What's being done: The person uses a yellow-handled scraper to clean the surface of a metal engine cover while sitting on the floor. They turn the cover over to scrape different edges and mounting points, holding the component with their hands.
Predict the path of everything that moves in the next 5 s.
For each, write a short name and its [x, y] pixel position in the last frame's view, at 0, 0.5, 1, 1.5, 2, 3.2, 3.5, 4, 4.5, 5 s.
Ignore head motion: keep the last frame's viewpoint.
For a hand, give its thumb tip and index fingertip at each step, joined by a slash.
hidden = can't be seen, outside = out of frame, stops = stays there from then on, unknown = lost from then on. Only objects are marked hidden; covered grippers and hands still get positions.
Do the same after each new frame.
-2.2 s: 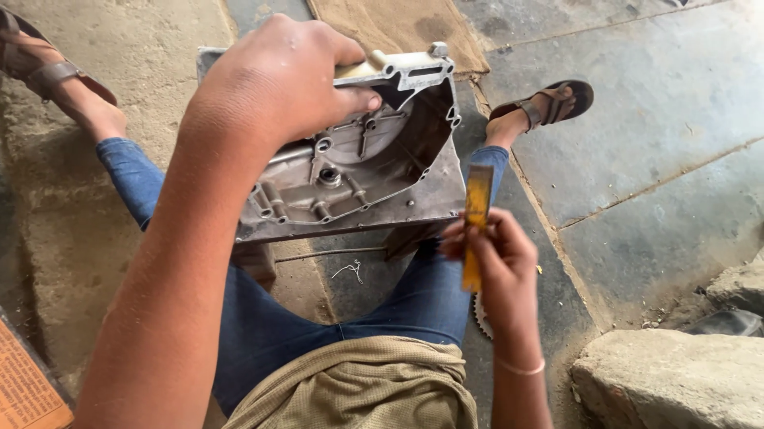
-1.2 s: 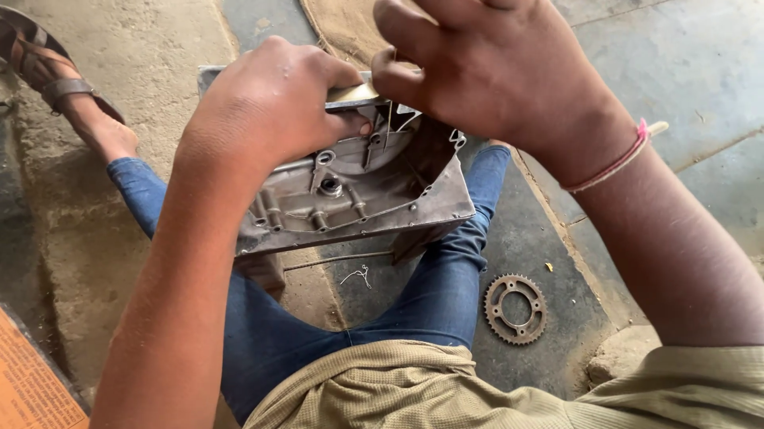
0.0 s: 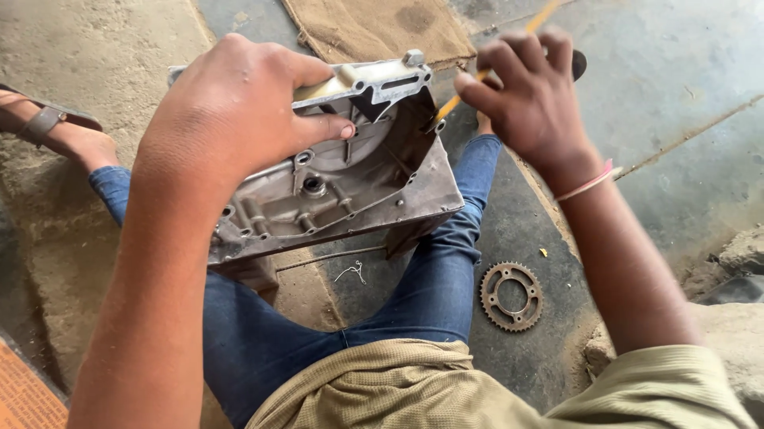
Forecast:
silver metal engine cover: [328, 153] [334, 154] [328, 155] [331, 153] [323, 155] [333, 149] [336, 145] [332, 152] [329, 144] [344, 119]
yellow scraper blade: [492, 66] [462, 159] [435, 200] [377, 254] [323, 247] [121, 236] [94, 280] [184, 293] [228, 297] [248, 284]
left hand: [344, 130]/[323, 82] [347, 133]/[327, 77] [346, 123]/[328, 73] [347, 121]/[321, 73] [342, 114]/[316, 70] [365, 95]/[365, 68] [356, 92]/[353, 64] [358, 103]/[353, 73] [363, 77]/[354, 63] [379, 27]/[363, 32]
right hand: [476, 83]/[463, 89] [457, 171]/[444, 159] [450, 224]/[442, 204] [379, 236]/[378, 244] [324, 240]/[321, 244] [187, 239]/[175, 233] [163, 272]/[158, 271] [193, 282]/[173, 278] [224, 278]/[208, 278] [246, 279]/[225, 253]

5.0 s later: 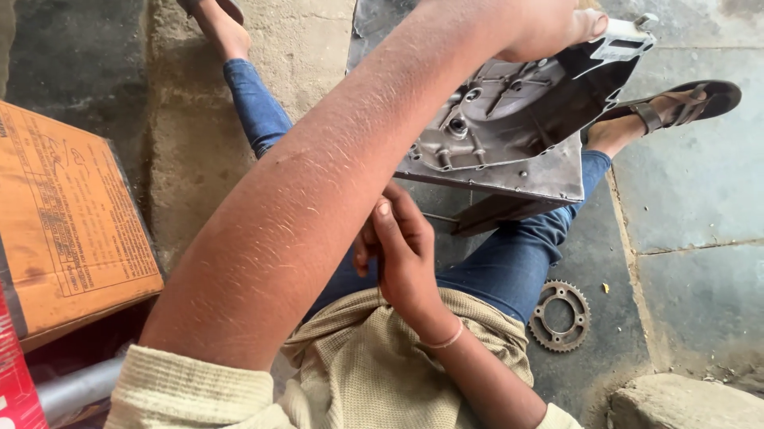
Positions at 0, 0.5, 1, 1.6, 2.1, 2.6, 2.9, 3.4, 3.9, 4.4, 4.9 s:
yellow scraper blade: [372, 210] [393, 205] [392, 210] [400, 198] [399, 196] [398, 191] [400, 187] [403, 192] [407, 207] [442, 205] [446, 210]
left hand: [598, 18]/[566, 20] [593, 13]/[578, 14] [594, 13]/[582, 16] [594, 18]/[574, 23] [595, 11]/[563, 23] [590, 21]/[552, 28] [587, 31]/[546, 40] [591, 29]/[547, 39] [588, 38]/[543, 41] [584, 47]/[543, 45] [598, 72]/[568, 45]
right hand: [380, 203]/[365, 175] [387, 198]/[398, 162] [387, 196]/[396, 161] [386, 190]/[402, 151] [387, 195]/[406, 159] [386, 188]/[399, 156] [388, 177]/[389, 178] [387, 188]/[393, 183] [385, 202]/[402, 189] [431, 204]/[439, 194] [437, 208]/[457, 168]

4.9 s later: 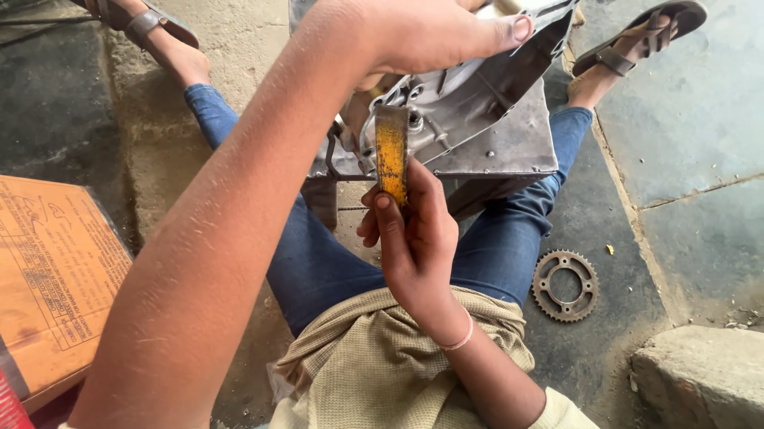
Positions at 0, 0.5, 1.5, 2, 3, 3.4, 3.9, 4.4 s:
silver metal engine cover: [451, 81] [451, 77] [474, 79] [469, 83] [464, 84] [452, 84] [469, 79] [478, 77]
yellow scraper blade: [395, 197] [402, 188] [390, 224] [403, 218] [425, 232] [406, 243] [442, 223] [439, 218]
left hand: [523, 28]/[496, 5] [477, 18]/[479, 17] outside [456, 19]/outside [456, 12]/[490, 4] [467, 19]/[497, 7] [492, 73]/outside [482, 80]/[468, 17]
right hand: [385, 197]/[397, 153] [395, 196]/[413, 138] [391, 213]/[381, 162] [412, 205]/[383, 163] [416, 245]/[391, 192] [390, 252]/[404, 220] [437, 227]/[438, 212] [437, 221]/[440, 191]

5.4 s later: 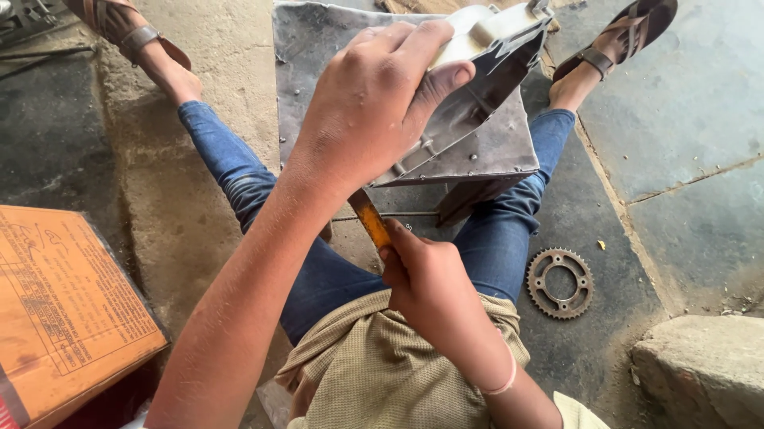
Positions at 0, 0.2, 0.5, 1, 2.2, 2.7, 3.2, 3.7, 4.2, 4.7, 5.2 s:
yellow scraper blade: [388, 250] [390, 252] [395, 259] [410, 252] [421, 240] [426, 233] [467, 192] [461, 187] [465, 189] [463, 186] [470, 186]
left hand: [470, 76]/[446, 35] [469, 78]/[446, 36] [445, 63]/[456, 28] [386, 12]/[468, 39] [381, 20]/[466, 58] [380, 25]/[466, 57] [389, 34]/[466, 60] [398, 49]/[464, 52] [402, 44]/[466, 51] [390, 41]/[460, 62] [411, 52]/[453, 69]
right hand: [384, 253]/[379, 225] [380, 252]/[370, 224] [382, 250]/[372, 219] [397, 241]/[379, 207] [408, 232]/[389, 192] [416, 229]/[400, 185] [429, 213]/[415, 150] [421, 201]/[414, 145] [421, 191]/[417, 149] [435, 181]/[406, 144] [438, 184]/[402, 145]

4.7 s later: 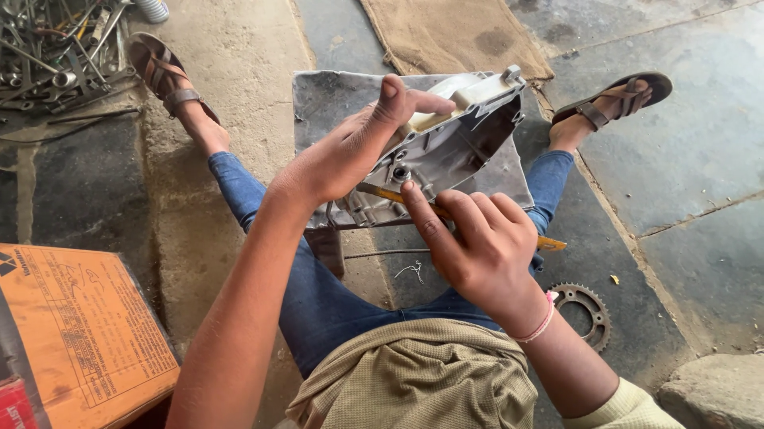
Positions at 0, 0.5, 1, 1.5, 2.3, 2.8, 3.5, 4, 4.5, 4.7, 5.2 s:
silver metal engine cover: [434, 143] [437, 143] [439, 138] [439, 143] [435, 143] [433, 142] [417, 151] [413, 150] [412, 153] [413, 155] [435, 150]
yellow scraper blade: [456, 214] [462, 214] [464, 219] [492, 194] [494, 190] [490, 194] [496, 193] [495, 180] [483, 166] [474, 166] [491, 205]
left hand: [382, 98]/[450, 106] [401, 105]/[445, 112] [427, 113]/[441, 105] [434, 114]/[444, 97] [430, 115]/[441, 98] [439, 111]/[446, 100] [426, 113]/[430, 104] [417, 111]/[425, 100] [413, 112]/[422, 99] [417, 115]/[426, 102] [451, 134]/[456, 120]
right hand: [432, 211]/[402, 179] [434, 212]/[399, 180] [435, 214]/[412, 187] [465, 191]/[481, 156] [463, 180]/[481, 145] [460, 182]/[476, 145] [473, 180]/[464, 142] [462, 173]/[462, 137] [455, 172]/[462, 139] [453, 169]/[457, 148] [472, 166]/[455, 169]

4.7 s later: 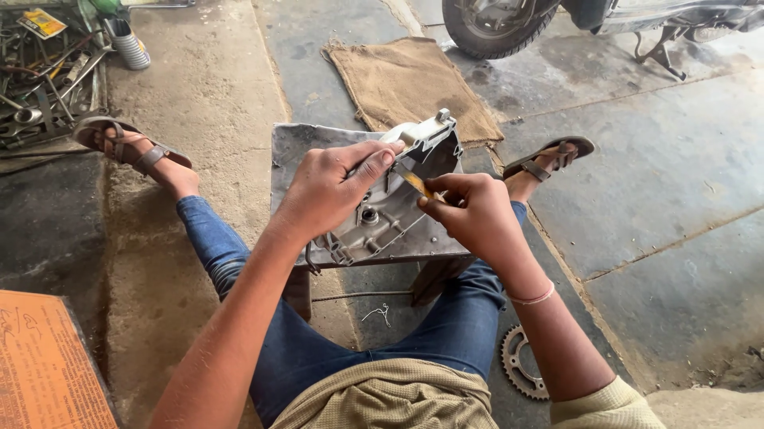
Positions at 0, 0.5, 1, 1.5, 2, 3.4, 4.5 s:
silver metal engine cover: [386, 188] [406, 185] [414, 187] [412, 180] [402, 180] stops
yellow scraper blade: [439, 200] [455, 235] [425, 213] [446, 215] [450, 212] [507, 160] [502, 159]
left hand: [390, 154]/[397, 143] [419, 171]/[424, 160] [414, 172]/[418, 158] [408, 153]/[410, 147] [409, 154]/[410, 126] [398, 169]/[408, 119] [399, 170]/[411, 122]
right hand: [421, 202]/[425, 184] [437, 201]/[422, 202] [424, 198]/[418, 186] [427, 205]/[449, 193] [442, 218]/[461, 173] [484, 157]/[465, 147] [469, 144]/[455, 146]

